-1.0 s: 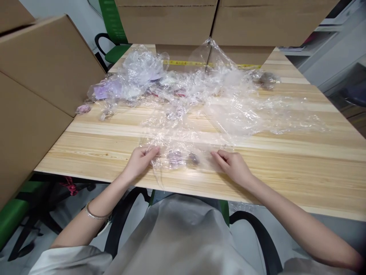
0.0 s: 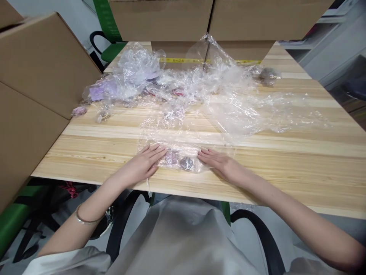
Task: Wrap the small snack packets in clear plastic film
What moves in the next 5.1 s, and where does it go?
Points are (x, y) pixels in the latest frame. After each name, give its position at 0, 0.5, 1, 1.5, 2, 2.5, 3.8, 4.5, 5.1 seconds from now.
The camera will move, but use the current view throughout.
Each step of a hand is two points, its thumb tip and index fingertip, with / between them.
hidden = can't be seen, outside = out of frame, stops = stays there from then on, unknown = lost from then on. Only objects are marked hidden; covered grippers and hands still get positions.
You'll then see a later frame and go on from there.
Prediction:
clear plastic film sheet: (183, 153) (188, 156) (187, 155) (187, 153) (194, 153) (170, 151) (253, 105) (268, 58) (271, 51)
small pink snack packet: (172, 157) (180, 159) (178, 161) (175, 149) hidden hidden (249, 98) (270, 53) (274, 45)
small dark snack packet: (186, 163) (195, 159) (192, 160) (190, 154) (187, 155) hidden (258, 115) hidden hidden
left hand: (156, 164)/(168, 152) (157, 155)/(150, 164) (164, 174)/(176, 159) (162, 147)/(162, 143) (193, 170)/(194, 153) (170, 167)/(176, 152) (191, 140)/(195, 128) (181, 126)/(182, 126) (191, 135)/(192, 135)
right hand: (212, 165)/(196, 157) (219, 156)/(226, 164) (216, 173)/(202, 159) (215, 150)/(219, 151) (209, 172)/(216, 168) (188, 164)/(175, 155) (240, 133)/(236, 121) (267, 59)/(269, 61) (220, 125)/(217, 122)

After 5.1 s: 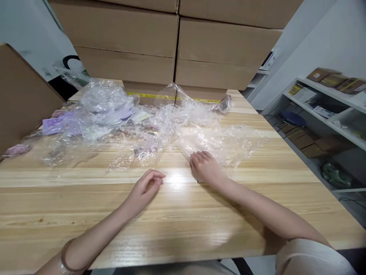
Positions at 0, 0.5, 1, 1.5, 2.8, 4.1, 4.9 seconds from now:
smooth clear plastic film sheet: (203, 147) (186, 178) (193, 224) (182, 192) (186, 187) (193, 191) (186, 189)
small pink snack packet: hidden hidden hidden hidden (153, 152) (199, 194) (198, 198)
small dark snack packet: (138, 152) (138, 152) (138, 152) (138, 152) (138, 152) (138, 152) (178, 185)
left hand: (161, 180)/(164, 179) (165, 191)/(160, 178) (154, 222)/(161, 225) (104, 185)/(106, 180) (128, 145)/(129, 143) (163, 206)/(178, 192) (171, 205)/(181, 201)
right hand: (192, 163)/(190, 158) (177, 228)/(165, 207) unknown

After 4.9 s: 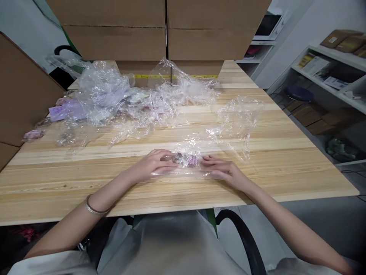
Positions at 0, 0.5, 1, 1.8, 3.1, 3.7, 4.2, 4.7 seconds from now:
smooth clear plastic film sheet: (184, 159) (183, 153) (187, 152) (189, 143) (183, 154) stops
left hand: (170, 169)/(179, 166) (164, 158)/(172, 162) (168, 138)/(169, 156) unknown
right hand: (210, 174)/(201, 169) (204, 155)/(192, 147) (205, 136)/(202, 149) (205, 134)/(206, 144) (202, 169)/(189, 146) (200, 166)/(198, 153) (195, 160)/(196, 150) (195, 154)/(197, 149)

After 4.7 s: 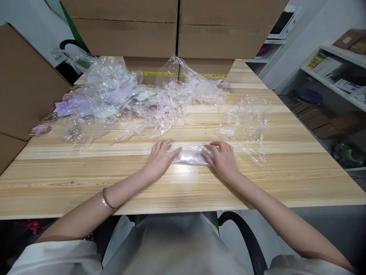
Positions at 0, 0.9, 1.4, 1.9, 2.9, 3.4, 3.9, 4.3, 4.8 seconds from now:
smooth clear plastic film sheet: (191, 154) (199, 160) (251, 110) (225, 87) (229, 89) stops
crinkled clear plastic film sheet: hidden hidden (159, 120) (159, 120) (158, 135) (163, 148) (169, 168) (178, 175) (177, 179)
gold snack packet: hidden hidden hidden hidden hidden (149, 131) (149, 131) (154, 141) (167, 142)
left hand: (176, 156)/(181, 149) (178, 155)/(184, 148) (178, 148)/(187, 134) (175, 153)/(182, 145) (172, 154)/(175, 147) (177, 174)/(183, 171) (166, 190)/(185, 191) (168, 152)/(157, 135) (171, 164)/(175, 145)
right hand: (203, 155)/(204, 149) (196, 161)/(197, 152) (249, 107)/(244, 110) (224, 83)/(227, 83) unknown

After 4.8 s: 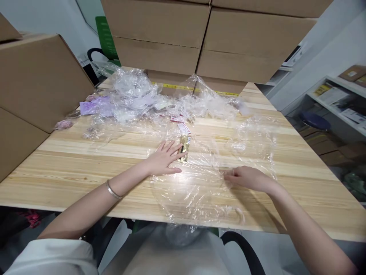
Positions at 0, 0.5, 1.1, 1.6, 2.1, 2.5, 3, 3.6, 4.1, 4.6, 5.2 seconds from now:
crinkled clear plastic film sheet: (192, 187) (189, 193) (189, 193) (189, 193) (189, 193) (192, 190) (195, 187) (201, 163) (195, 183) (199, 183) (195, 184)
gold snack packet: (184, 150) (190, 147) (181, 138) (187, 140) (194, 180) (189, 175) (189, 175) (189, 175) (189, 175) (195, 154) (191, 175)
white and red snack packet: (184, 129) (185, 126) (210, 112) (198, 168) (207, 153) (188, 183) (188, 183) (188, 183) (188, 183) (189, 160) (190, 167)
left hand: (182, 172)/(187, 153) (191, 157)/(183, 147) (176, 147)/(178, 144) (182, 146)/(180, 146) (189, 183)/(189, 171) (186, 144)/(188, 140) (195, 150)/(199, 132) (176, 124)/(173, 120) (147, 181)/(153, 186) (193, 163)/(198, 155) (167, 168)/(167, 172)
right hand: (226, 176)/(239, 184) (182, 128)/(189, 127) (207, 120)/(214, 110) (204, 177)/(200, 169) (203, 163)/(200, 152) (197, 150)/(201, 133) (216, 144)/(216, 145) (223, 127)/(229, 127) (237, 196)/(231, 201) (196, 162)/(200, 151) (221, 180)/(220, 185)

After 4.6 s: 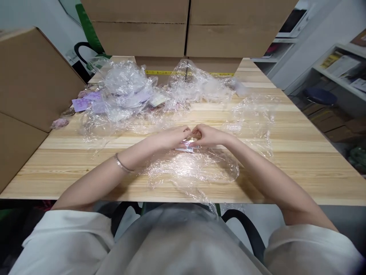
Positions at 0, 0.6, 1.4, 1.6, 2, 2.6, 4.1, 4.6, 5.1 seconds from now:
crinkled clear plastic film sheet: (192, 164) (188, 166) (191, 161) (190, 163) (188, 163) (176, 160) (194, 161) (264, 82) (236, 80)
gold snack packet: (190, 140) (187, 160) (189, 159) (190, 161) (194, 163) (178, 159) (194, 161) (264, 82) (236, 80)
white and red snack packet: (185, 147) (186, 152) (188, 160) (188, 165) (191, 165) (185, 164) (193, 164) (265, 84) (237, 78)
left hand: (187, 147)/(192, 140) (162, 155)/(163, 158) (160, 159)/(163, 164) (155, 168)/(163, 167) (199, 186)/(202, 166) (157, 164)/(165, 153) (195, 167)/(202, 146) (176, 138)/(176, 126) (176, 139)/(178, 129)
right hand: (191, 146)/(194, 136) (216, 162)/(215, 166) (220, 165)/(219, 170) (227, 174)/(218, 174) (218, 166)/(224, 159) (195, 172)/(187, 161) (198, 173)/(193, 155) (265, 83)/(269, 83) (238, 76)/(241, 75)

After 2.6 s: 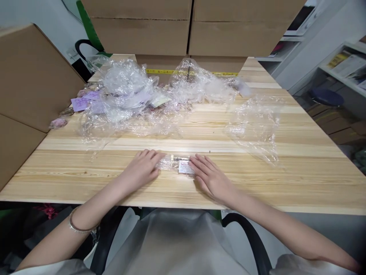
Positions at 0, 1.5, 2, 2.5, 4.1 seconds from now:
crinkled clear plastic film sheet: (176, 164) (195, 166) (268, 83) (239, 80) (245, 82)
gold snack packet: (178, 162) (197, 163) (271, 80) (240, 78) hidden
white and red snack packet: (185, 167) (195, 166) (271, 82) (241, 76) hidden
wrinkled clear plastic film sheet: (256, 126) (256, 126) (256, 126) (256, 126) (214, 162)
left hand: (157, 167)/(166, 156) (196, 171)/(204, 150) (176, 141)/(177, 128) (176, 142)/(178, 131) (182, 135)/(176, 143)
right hand: (196, 176)/(188, 164) (199, 177)/(194, 159) (270, 84)/(275, 83) (242, 76)/(245, 75) (257, 138)/(238, 139)

